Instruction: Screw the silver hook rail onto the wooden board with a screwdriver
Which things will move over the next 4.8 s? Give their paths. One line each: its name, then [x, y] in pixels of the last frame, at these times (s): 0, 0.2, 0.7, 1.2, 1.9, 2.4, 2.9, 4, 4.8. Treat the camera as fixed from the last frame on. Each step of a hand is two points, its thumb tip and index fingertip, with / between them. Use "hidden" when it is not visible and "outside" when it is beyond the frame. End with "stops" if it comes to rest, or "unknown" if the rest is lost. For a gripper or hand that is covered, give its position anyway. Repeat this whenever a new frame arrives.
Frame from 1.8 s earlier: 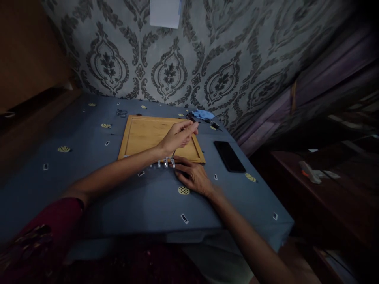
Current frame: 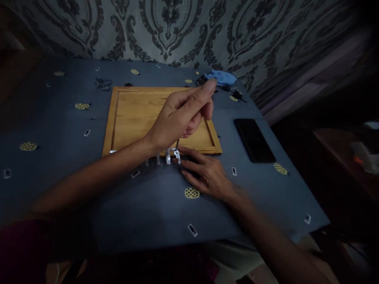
yellow and black screwdriver: [179, 140] [180, 143] [180, 145] [182, 145] [179, 143] hidden hidden [179, 121] [192, 124]
left hand: [223, 66]/[206, 116] [231, 70]/[209, 121] [225, 90]/[217, 117] [249, 101]/[219, 138] [227, 58]/[208, 112] [255, 78]/[215, 127] [257, 91]/[217, 133] [207, 46]/[191, 95] [234, 62]/[205, 113]

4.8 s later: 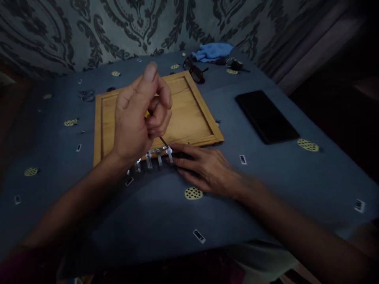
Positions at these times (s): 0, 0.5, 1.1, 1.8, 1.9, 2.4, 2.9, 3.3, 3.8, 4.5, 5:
yellow and black screwdriver: [152, 123] [164, 142] [171, 144] [173, 148] [173, 149] [160, 144] [118, 118] [115, 125] [120, 123] [128, 128] [130, 133]
left hand: [169, 27]/[166, 105] [200, 61]/[181, 114] [233, 65]/[204, 119] unknown

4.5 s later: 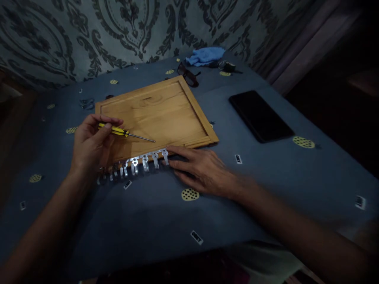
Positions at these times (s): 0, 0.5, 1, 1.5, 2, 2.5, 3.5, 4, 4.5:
yellow and black screwdriver: [124, 133] [128, 137] [131, 138] [128, 136] [120, 140] stops
small metal screw: hidden hidden hidden hidden hidden hidden hidden [75, 130] [93, 131]
left hand: [116, 123]/[110, 121] [117, 133]/[115, 131] [117, 136]/[120, 135] [116, 135]/[120, 135] [97, 128]/[102, 127] [86, 122]/[83, 116] [76, 137]/[80, 140] [72, 132]/[75, 134] [88, 132]/[91, 133]

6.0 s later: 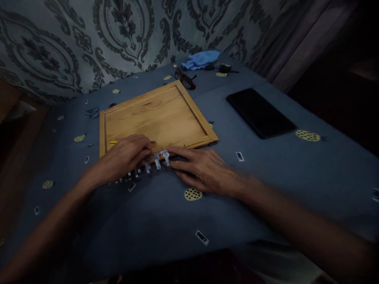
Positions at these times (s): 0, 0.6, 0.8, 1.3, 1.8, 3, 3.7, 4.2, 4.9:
yellow and black screwdriver: [114, 143] [114, 143] [114, 143] [114, 143] [114, 143] [127, 143] [108, 130] [127, 132] [134, 135]
small metal screw: [152, 151] [164, 151] [164, 151] [165, 151] [165, 151] [165, 152] [165, 152] hidden hidden
left hand: [151, 149]/[148, 154] [163, 151]/[161, 156] [165, 151]/[162, 156] [167, 151]/[163, 157] [167, 149]/[163, 155] [126, 146]/[126, 144] [115, 121]/[104, 117] [136, 108]/[134, 109] [143, 114]/[139, 114]

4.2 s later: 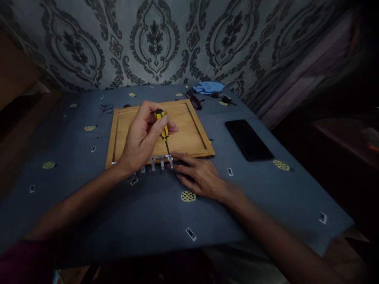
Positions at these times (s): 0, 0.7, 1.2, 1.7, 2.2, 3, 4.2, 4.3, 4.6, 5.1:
yellow and black screwdriver: [164, 131] [167, 134] [168, 135] [170, 137] [170, 137] [168, 137] [174, 135] stops
left hand: [172, 116]/[165, 115] [174, 121]/[168, 120] [176, 123]/[169, 122] [177, 128]/[170, 127] [176, 131]/[178, 126] [176, 129]/[174, 123] [175, 125]/[176, 119] [177, 126]/[176, 119] [174, 124]/[174, 115] [174, 126]/[176, 118]

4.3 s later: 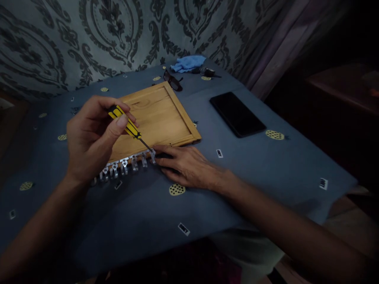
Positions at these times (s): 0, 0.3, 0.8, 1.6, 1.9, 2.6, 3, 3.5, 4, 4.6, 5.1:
yellow and black screwdriver: [130, 129] [127, 127] [131, 128] [130, 130] [131, 129] [135, 134] [134, 130] [138, 131] [138, 137] [138, 132] [131, 151]
left hand: [132, 117]/[130, 108] [127, 114]/[124, 103] [131, 117]/[128, 107] [129, 116]/[129, 103] [142, 115]/[134, 102] [136, 93]/[137, 114] [132, 84]/[132, 118] [140, 92]/[141, 121] [127, 72]/[144, 128] [120, 71]/[148, 117] [150, 84]/[147, 128]
right hand: [164, 169]/[154, 165] [164, 169]/[154, 165] [164, 169]/[153, 164] [163, 169]/[153, 163] [164, 169]/[152, 162] [165, 169]/[152, 160] stops

